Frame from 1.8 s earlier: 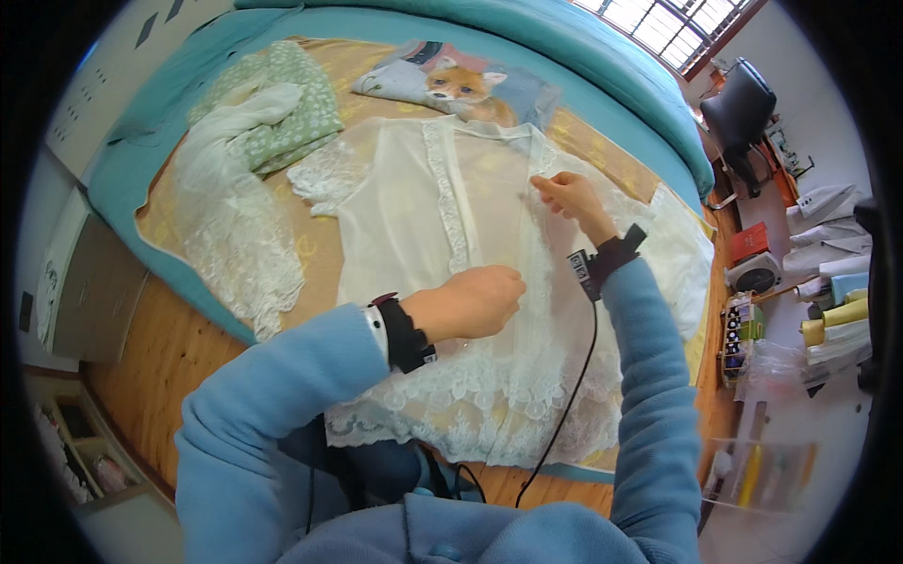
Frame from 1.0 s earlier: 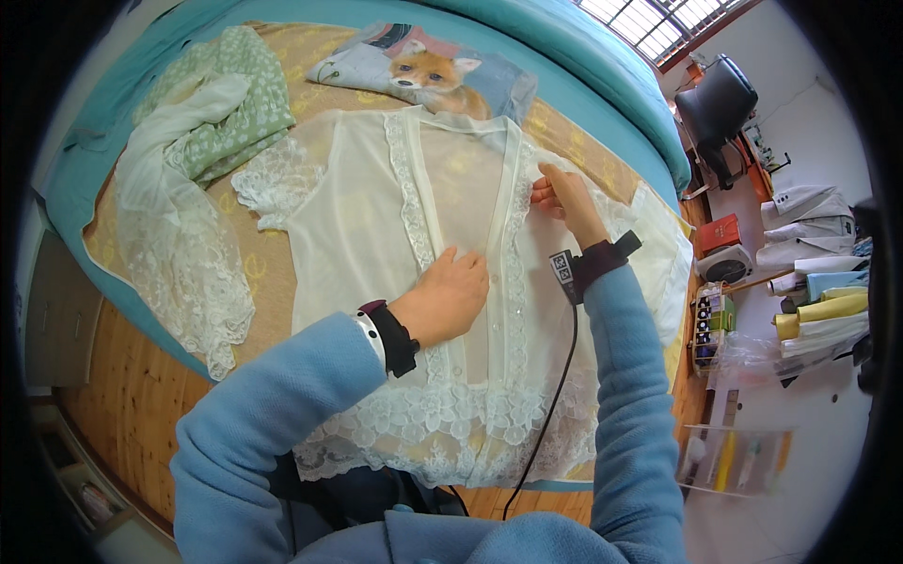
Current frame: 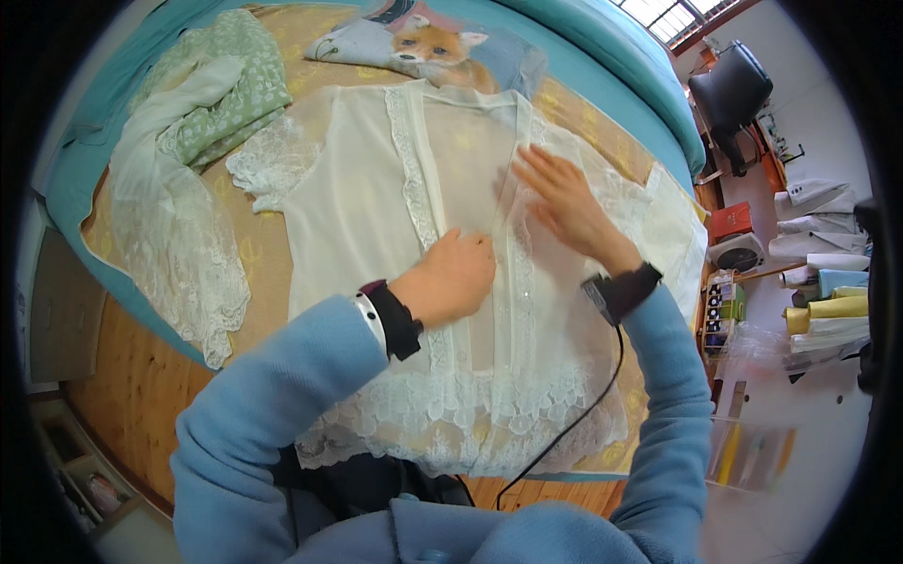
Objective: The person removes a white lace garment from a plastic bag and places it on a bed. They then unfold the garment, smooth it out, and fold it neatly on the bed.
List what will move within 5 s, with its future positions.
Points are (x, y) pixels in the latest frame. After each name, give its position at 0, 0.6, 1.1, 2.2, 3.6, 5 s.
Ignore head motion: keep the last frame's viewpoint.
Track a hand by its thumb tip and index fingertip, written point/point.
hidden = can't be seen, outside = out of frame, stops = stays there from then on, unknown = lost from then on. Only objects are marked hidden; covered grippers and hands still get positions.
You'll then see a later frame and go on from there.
white lace blouse: (449, 226) (462, 251) (460, 258) (471, 290) (448, 256) (433, 287)
left hand: (476, 289)/(476, 268) (482, 216)/(497, 197) (509, 235)/(510, 187) (367, 389)/(406, 343) (381, 205)/(400, 155) (309, 425)/(316, 431)
right hand: (537, 206)/(521, 171) (545, 229)/(540, 237) (535, 237)/(537, 246) (536, 377)/(527, 363) (453, 267)/(429, 251) (457, 210)/(464, 213)

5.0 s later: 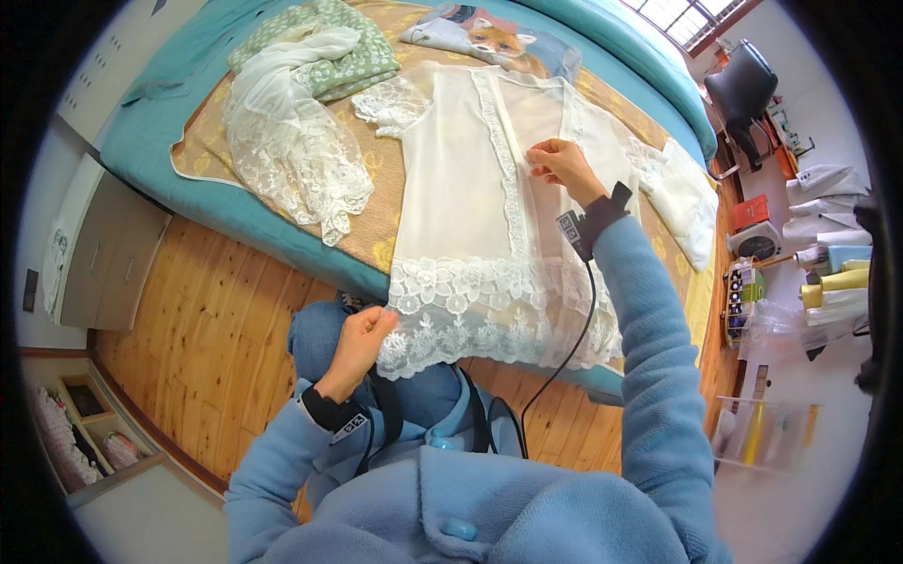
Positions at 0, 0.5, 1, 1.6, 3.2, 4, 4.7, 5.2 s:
white lace blouse: (515, 197) (510, 188) (509, 187) (509, 188) (515, 195) (516, 192) (508, 182) (507, 180)
left hand: (400, 315)/(402, 326) (383, 113)/(362, 101) (357, 109)/(345, 110) (384, 143)/(372, 139) (408, 340)/(410, 338) (444, 247)/(420, 179) (472, 152)/(483, 124) (472, 153)/(483, 126)
right hand: (528, 152)/(531, 157) (513, 128)/(522, 142) (503, 133)/(515, 142) (508, 126)/(513, 125) (549, 176)/(548, 180) (526, 165)/(535, 172) (497, 100)/(500, 107) (496, 91)/(504, 95)

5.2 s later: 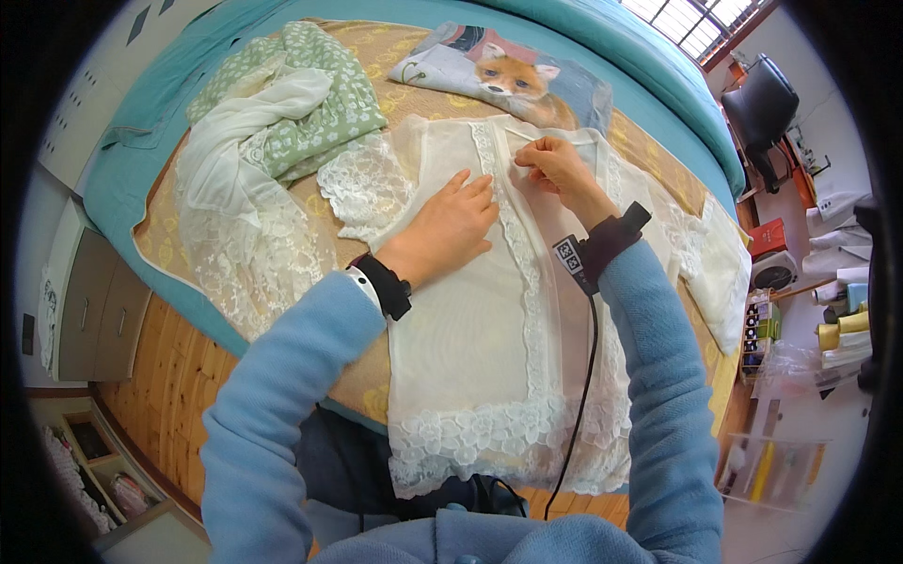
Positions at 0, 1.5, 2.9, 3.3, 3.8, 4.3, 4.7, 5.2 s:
white lace blouse: (525, 275) (531, 276) (532, 279) (534, 284) (538, 289) (544, 298) (548, 302) (550, 307)
left hand: (482, 241)/(498, 205) (477, 173)/(496, 146) (470, 225)/(498, 204) (478, 251)/(513, 235) (471, 240)/(504, 224) (503, 338)/(540, 307) (492, 369)/(532, 336) (482, 392)/(516, 366)
right hand: (513, 150)/(523, 154) (521, 237)/(502, 215) (527, 245)/(507, 231) (532, 276)/(516, 260) (548, 312)/(531, 293) (563, 369)/(545, 352) (564, 371)/(548, 349) (560, 387)/(539, 370)

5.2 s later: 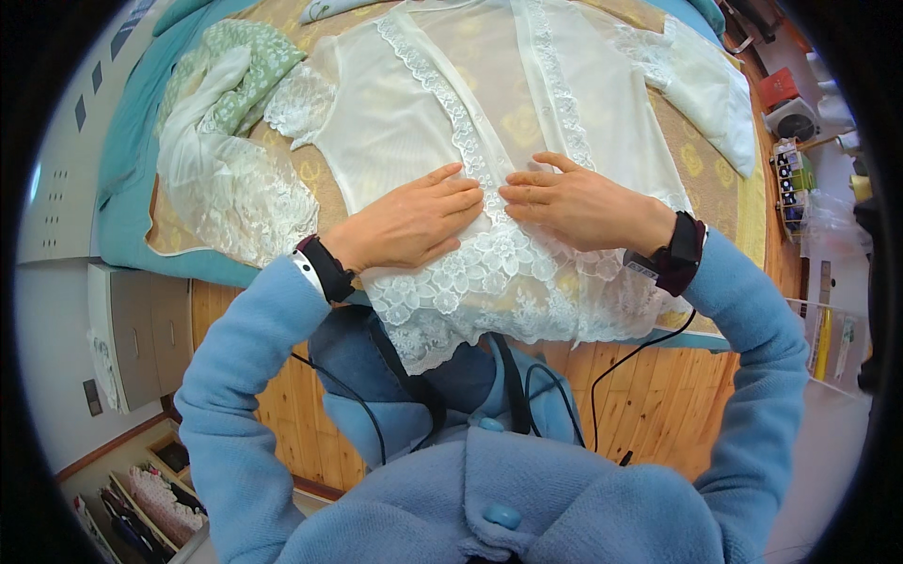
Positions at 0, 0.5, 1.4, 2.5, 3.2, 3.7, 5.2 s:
white lace blouse: (497, 138) (496, 145) (495, 139) (513, 135) stops
left hand: (456, 241)/(482, 206) (459, 230)/(484, 197) (456, 183)/(468, 129) (576, 249)/(603, 205) (543, 97)/(551, 68) (556, 111)/(560, 74) (558, 113)/(559, 75)
right hand: (541, 220)/(512, 206) (519, 232)/(498, 219) (507, 230)/(497, 214) (612, 83)/(603, 74) (613, 52)/(608, 50) (644, 45)/(652, 50) (628, 22)/(634, 26)

